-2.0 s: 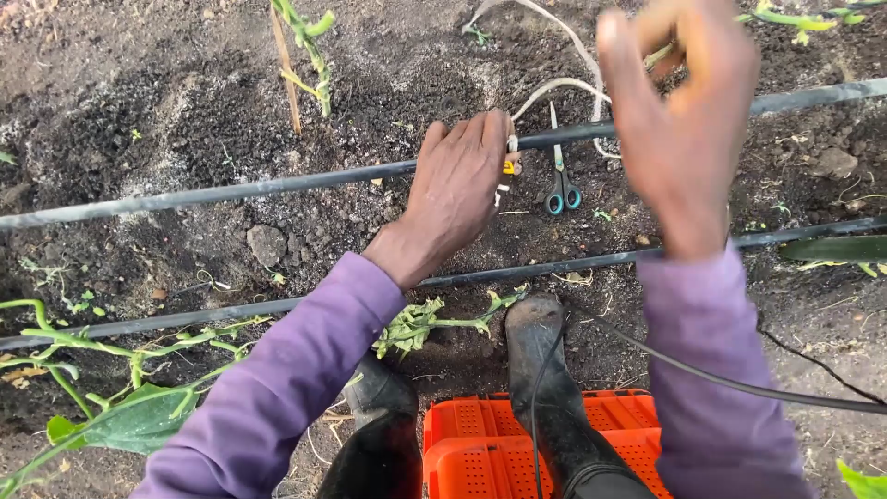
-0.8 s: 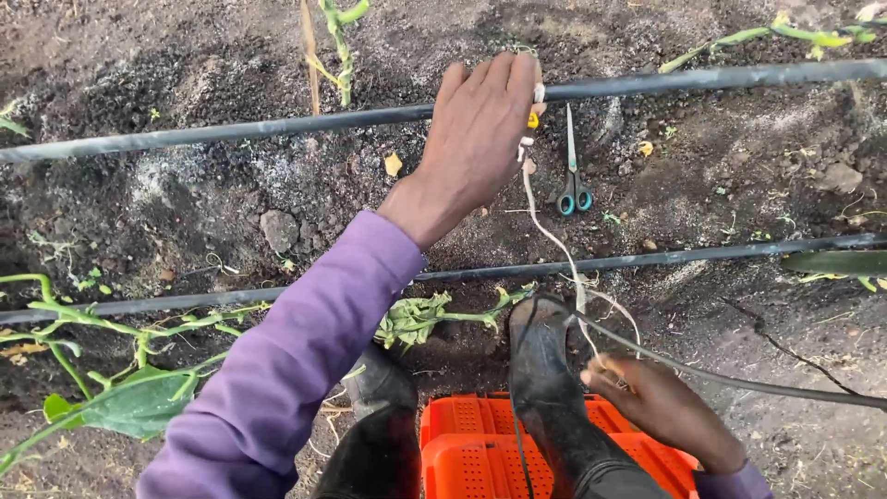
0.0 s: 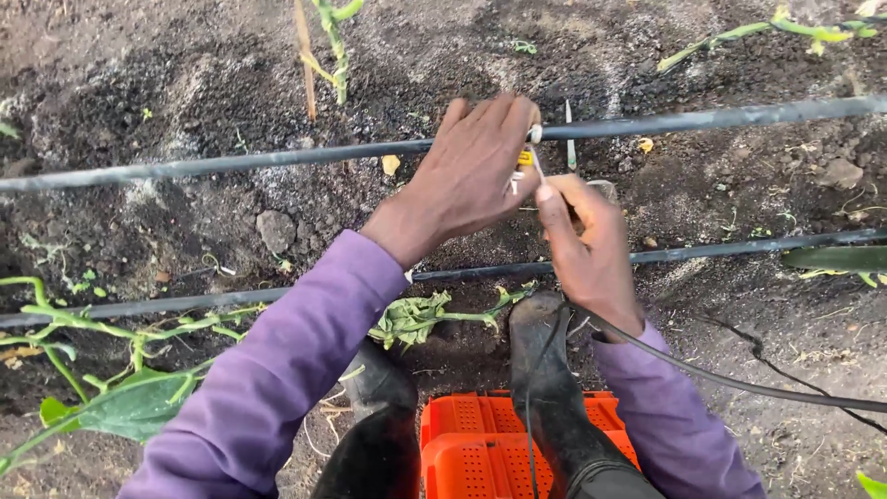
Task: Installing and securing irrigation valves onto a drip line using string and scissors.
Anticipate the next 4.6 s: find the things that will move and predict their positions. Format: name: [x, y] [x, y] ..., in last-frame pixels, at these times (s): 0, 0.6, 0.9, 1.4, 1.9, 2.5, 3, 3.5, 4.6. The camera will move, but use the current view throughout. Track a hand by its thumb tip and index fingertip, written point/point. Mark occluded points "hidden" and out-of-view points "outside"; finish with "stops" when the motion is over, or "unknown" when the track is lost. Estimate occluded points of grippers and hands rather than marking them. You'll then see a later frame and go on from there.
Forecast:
white string: [539, 172] [541, 131] [637, 76] [617, 58] [589, 40] [693, 113] [717, 109] [682, 132] [687, 134]
yellow and green irrigation valve: [525, 157] [525, 167] [528, 158] [526, 150] [531, 160] [528, 161] [527, 163] [520, 176] [514, 197]
black drip line: [409, 147] [410, 158] [409, 156] [410, 153] [414, 160] [413, 153] [415, 160] [389, 182] [368, 199]
left hand: [531, 168]/[530, 136] [504, 162]/[514, 153] [495, 142]/[513, 147] [487, 147]/[510, 144] [524, 140]/[518, 143] [512, 137]/[522, 129] [515, 178]/[527, 139] [529, 214]/[541, 151] [521, 167]/[533, 165]
right hand: [548, 189]/[521, 190] [546, 49]/[583, 100] [536, 27]/[544, 42] [518, 41]/[521, 59] [512, 57]/[517, 64] [558, 7]/[565, 28] [527, 182]/[514, 161] [541, 196]/[524, 202] [558, 176]/[553, 175]

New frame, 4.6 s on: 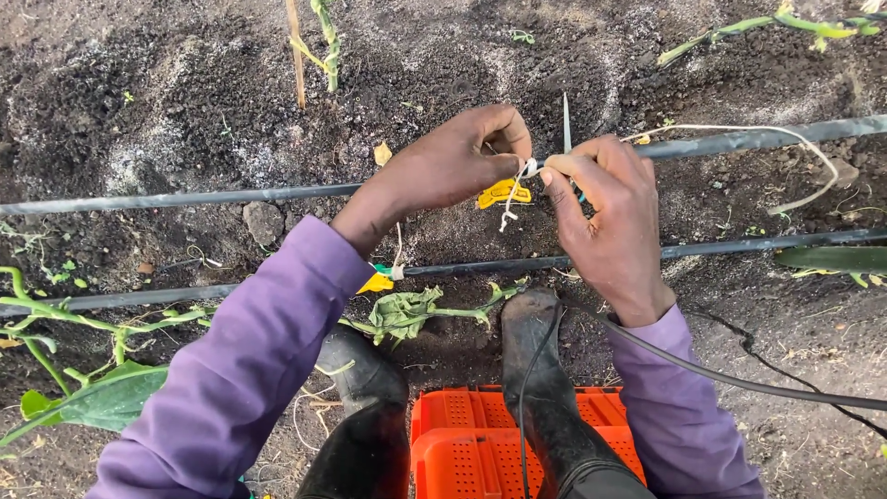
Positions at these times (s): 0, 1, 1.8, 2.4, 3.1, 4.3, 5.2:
white string: [679, 128] [591, 132] [560, 137] [555, 100] [518, 174] [505, 136] [591, 154]
yellow and green irrigation valve: [503, 190] [508, 189] [504, 203] [510, 195] hidden [510, 195] [509, 160]
black drip line: [353, 190] [369, 194] [360, 200] [382, 199] [400, 189] [400, 177] [385, 160]
left hand: [510, 159]/[523, 158] [527, 159]/[524, 162] [521, 169]/[518, 175] [518, 194]/[515, 180] [509, 173]/[502, 167] [490, 205]/[515, 155] [497, 177]/[518, 140]
right hand: [548, 169]/[543, 168] [528, 223]/[531, 238] [517, 133]/[529, 153] [514, 99]/[570, 123] [513, 98]/[492, 117] [471, 76]/[517, 103] [532, 214]/[524, 241]

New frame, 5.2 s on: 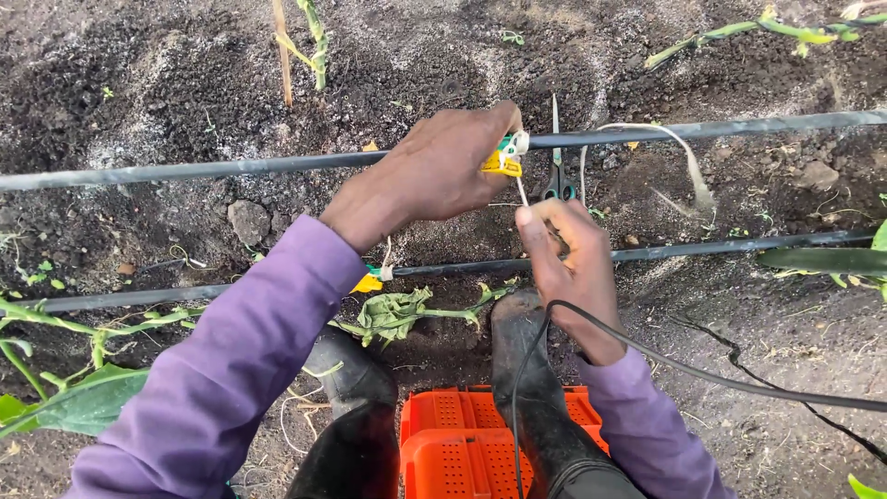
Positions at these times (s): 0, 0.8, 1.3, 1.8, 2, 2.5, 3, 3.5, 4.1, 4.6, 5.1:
white string: [585, 155] [535, 204] [537, 186] [531, 157] [526, 155] [530, 145] [521, 93] [566, 67] [518, 191] [581, 144] [562, 161]
yellow and green irrigation valve: [503, 159] [505, 155] [509, 180] [505, 171] [505, 168] [509, 170] [516, 172] [509, 165] [515, 158] [516, 167] hidden
black drip line: [377, 158] [359, 167] [384, 179] [384, 174] [384, 172] [387, 173] [390, 167] [390, 164] [390, 154] [393, 157] [394, 143]
left hand: [490, 177]/[512, 139] [510, 168]/[499, 163] [514, 193]/[500, 166] [506, 180]/[497, 154] [504, 173]/[489, 161] [507, 176]/[492, 151] [494, 155]/[514, 138] [485, 168]/[506, 140] [506, 177]/[504, 143] [492, 165]/[505, 141] [531, 144]/[514, 141]
right hand: [526, 214]/[517, 242] [557, 150]/[578, 205] [489, 32]/[549, 114] [510, 67]/[504, 85] [502, 67]/[497, 86] [506, 63]/[504, 78] [497, 17]/[539, 46] [558, 147]/[555, 185] [519, 217]/[510, 249] [617, 143]/[570, 172] [593, 133]/[575, 203]

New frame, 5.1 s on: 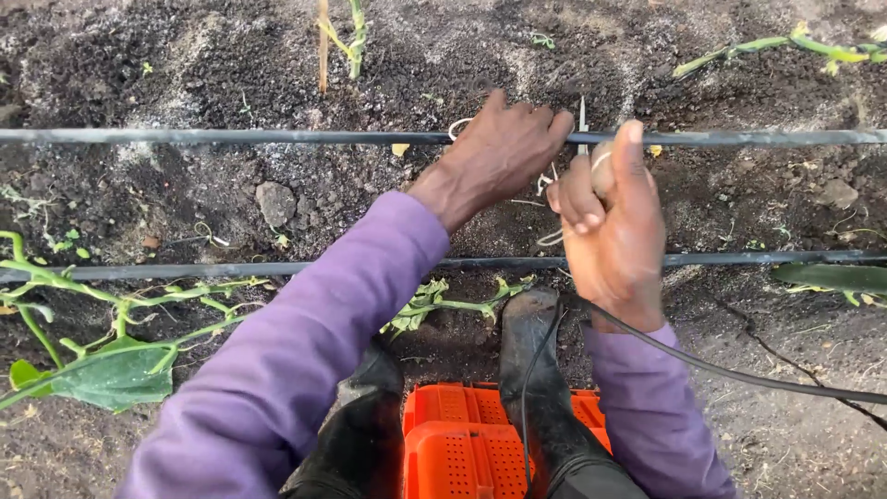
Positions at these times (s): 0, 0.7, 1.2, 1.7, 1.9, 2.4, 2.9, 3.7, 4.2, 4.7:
white string: [599, 159] [525, 249] [524, 260] [568, 272] [575, 281] [543, 100] [543, 131] hidden hidden [543, 53]
yellow and green irrigation valve: hidden hidden hidden [529, 167] [534, 170] [538, 180] [539, 190] [534, 195] [533, 194] [538, 184]
black drip line: [423, 137] [423, 134] [424, 137] [420, 153] [421, 156] [421, 160] [422, 168] [421, 170] [420, 170] [425, 164]
left hand: [558, 145]/[541, 142] [545, 138]/[552, 143] [544, 142]/[553, 147] [524, 184]/[546, 133] [528, 174]/[539, 143] [523, 161]/[526, 148] [522, 154]/[534, 144] [517, 184]/[528, 163] [519, 193]/[528, 162] [522, 195]/[532, 164]
right hand: [633, 133]/[608, 201] [599, 147]/[571, 212] [598, 158]/[568, 221] [671, 171]/[635, 240] [682, 174]/[641, 246] outside/[573, 12] [475, 57]/[493, 84] unknown

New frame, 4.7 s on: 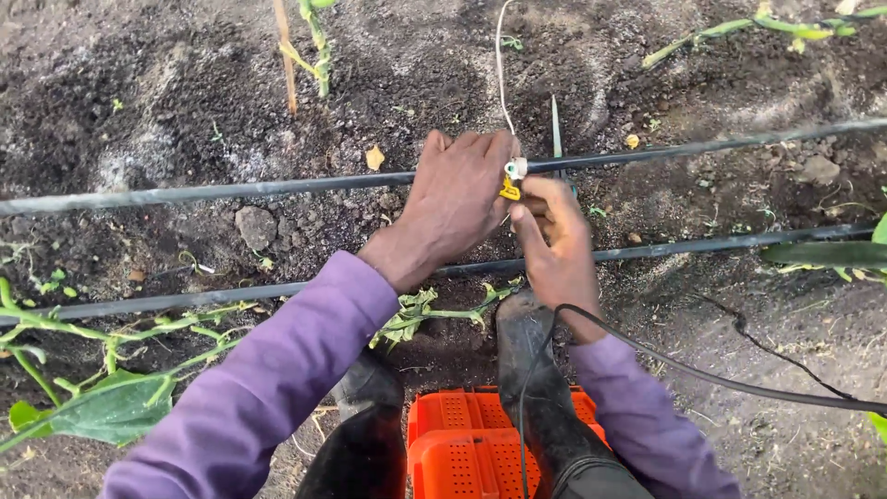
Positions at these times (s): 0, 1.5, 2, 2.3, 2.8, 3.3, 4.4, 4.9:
white string: [499, 58] [574, 278] [517, 183] [518, 172] [521, 157] [523, 143] [398, 55] [396, 45]
yellow and green irrigation valve: [510, 187] [510, 186] [515, 179] [511, 167] [505, 154] [507, 149] [510, 159] [508, 165]
black drip line: [395, 177] [393, 174] [396, 176] [395, 171] [393, 167] [393, 165] [392, 156] [393, 158]
left hand: [495, 199]/[502, 168] [506, 192]/[504, 158] [492, 158]/[500, 159] [489, 146]/[494, 151] [480, 138]/[488, 148] [483, 134]/[491, 144] [477, 153]/[501, 133] [479, 158]/[502, 137]
right hand: [519, 209]/[513, 186] [558, 156]/[584, 213] [500, 43]/[524, 91] [503, 63]/[498, 85] [494, 44]/[489, 66] [490, 48]/[495, 61] [569, 103]/[580, 144] [543, 157]/[519, 173]

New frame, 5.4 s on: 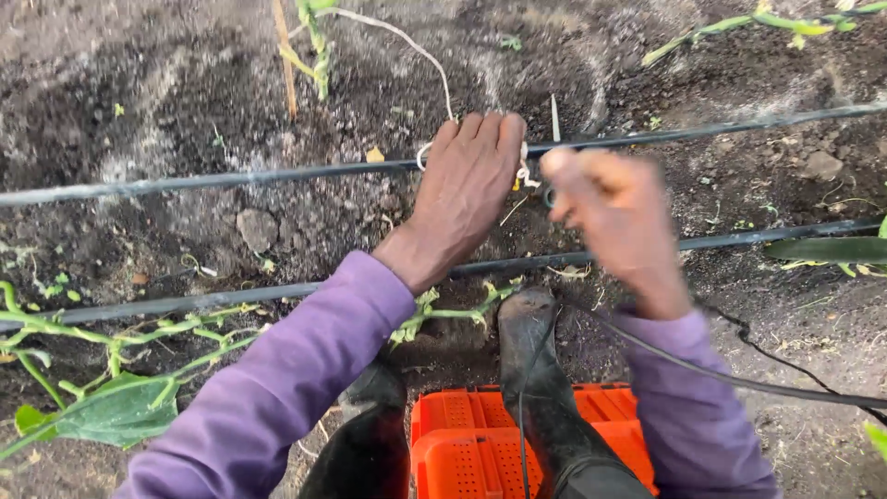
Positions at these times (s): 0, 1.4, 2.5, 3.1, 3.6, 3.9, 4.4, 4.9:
white string: [416, 46] [418, 58] [522, 194] [561, 209] [527, 185] [527, 186] [515, 135] hidden
yellow and green irrigation valve: [517, 182] [509, 179] [506, 170] [509, 163] [504, 160] [505, 157] [514, 166] [513, 169]
left hand: [490, 143]/[508, 139] [482, 171]/[508, 156] [501, 178]/[515, 145] [506, 170]/[502, 156] [492, 142]/[491, 158] [490, 140]/[489, 152] [483, 156]/[506, 129] [487, 163]/[508, 136]
right hand: [551, 158]/[559, 202] [531, 165]/[546, 161] [530, 211]/[512, 221] [536, 67]/[579, 137] [497, 50]/[491, 74] [497, 56]/[493, 76] [456, 67]/[479, 72] unknown

